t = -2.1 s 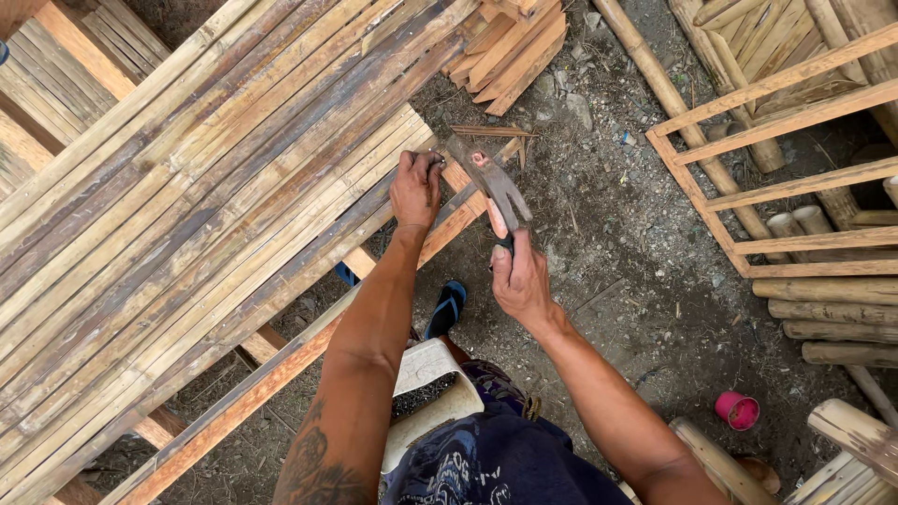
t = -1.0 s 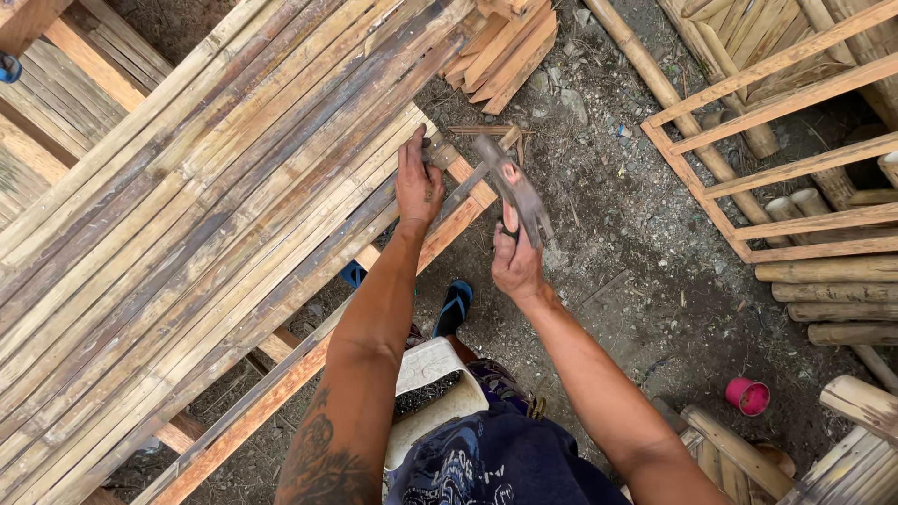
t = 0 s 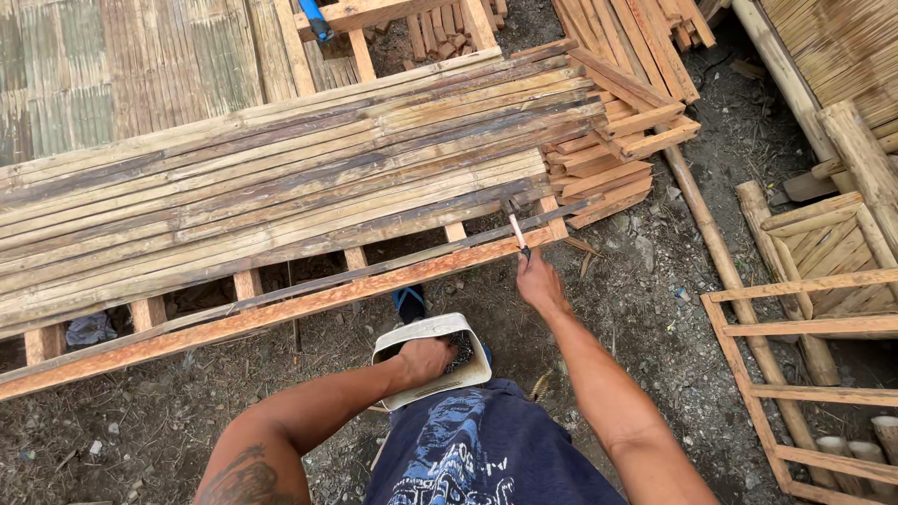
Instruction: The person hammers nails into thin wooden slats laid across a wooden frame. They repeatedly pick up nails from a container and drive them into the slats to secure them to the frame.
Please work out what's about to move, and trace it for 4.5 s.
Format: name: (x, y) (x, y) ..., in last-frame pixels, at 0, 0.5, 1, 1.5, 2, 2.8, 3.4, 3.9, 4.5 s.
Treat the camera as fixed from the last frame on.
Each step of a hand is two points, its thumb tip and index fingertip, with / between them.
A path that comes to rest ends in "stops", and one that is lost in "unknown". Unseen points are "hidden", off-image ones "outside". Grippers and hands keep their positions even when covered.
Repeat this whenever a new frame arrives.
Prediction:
claw hammer with pink and black handle: (516, 229) (486, 238) (455, 217) (459, 222) (445, 224) (452, 211) (426, 223) (363, 225) (357, 243)
left hand: (446, 358)/(444, 358) (442, 292)/(446, 285) (421, 210)/(421, 206) (414, 227)/(412, 216) (416, 226)/(414, 216) (428, 336)/(431, 335) (406, 354)/(415, 348) (323, 231)/(320, 228) (338, 240)/(335, 236)
right hand: (522, 255)/(533, 252) (494, 263)/(503, 268) (463, 248)/(471, 248) (462, 238)/(465, 231) (454, 232)/(462, 234) (464, 230)/(474, 236) (437, 242)/(451, 247) (381, 247)/(390, 256) (366, 259)/(374, 253)

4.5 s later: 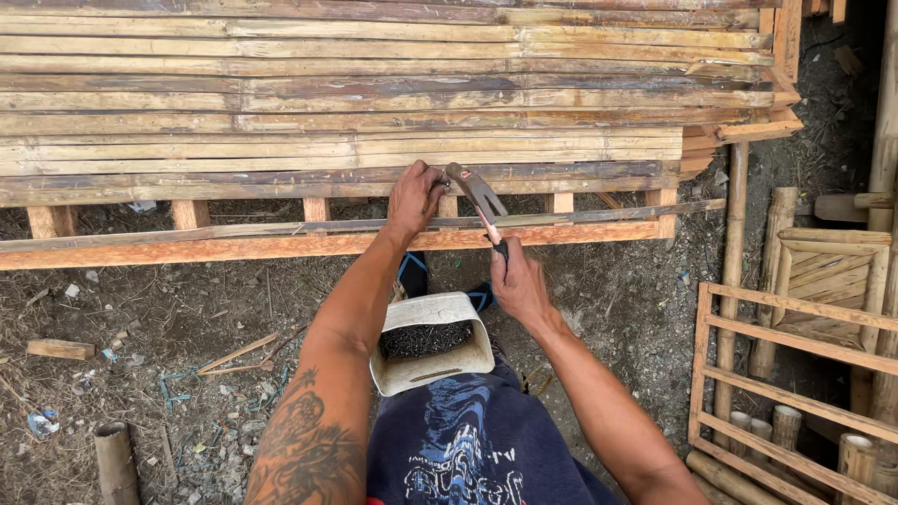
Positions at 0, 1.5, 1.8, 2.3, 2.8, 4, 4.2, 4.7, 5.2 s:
claw hammer with pink and black handle: (485, 217) (483, 213) (458, 199) (451, 196) (351, 174) (298, 198) (312, 199) (297, 195) (311, 176)
left hand: (444, 185)/(442, 178) (444, 227)/(450, 221) (439, 328)/(446, 320) (457, 358)/(452, 339) (254, 217)/(250, 207) (278, 189)/(275, 179) (255, 184)/(257, 146) (258, 187)/(258, 142) (261, 204)/(250, 164)
right hand: (492, 244)/(500, 237) (500, 233)/(509, 237) (477, 229)/(492, 226) (471, 223)/(485, 222) (369, 209)/(377, 211) (318, 237)/(333, 238) (307, 231)/(321, 228) (308, 223)/(329, 226) (321, 211)/(341, 213)

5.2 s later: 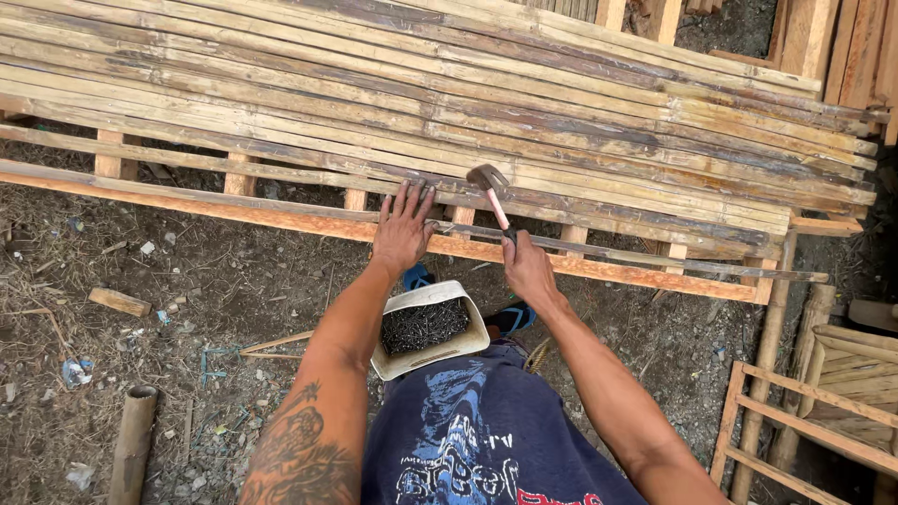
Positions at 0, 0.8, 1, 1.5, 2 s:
claw hammer with pink and black handle: (497, 206) (470, 196) (454, 198) (448, 191) (425, 186)
left hand: (432, 221)/(430, 185) (442, 322)/(445, 324) (442, 318)/(445, 311) (453, 344)/(463, 332) (340, 189)/(323, 165)
right hand: (502, 238)/(514, 242) (486, 225)/(500, 223) (475, 224)/(491, 221) (467, 220)/(484, 216) (435, 213)/(451, 213)

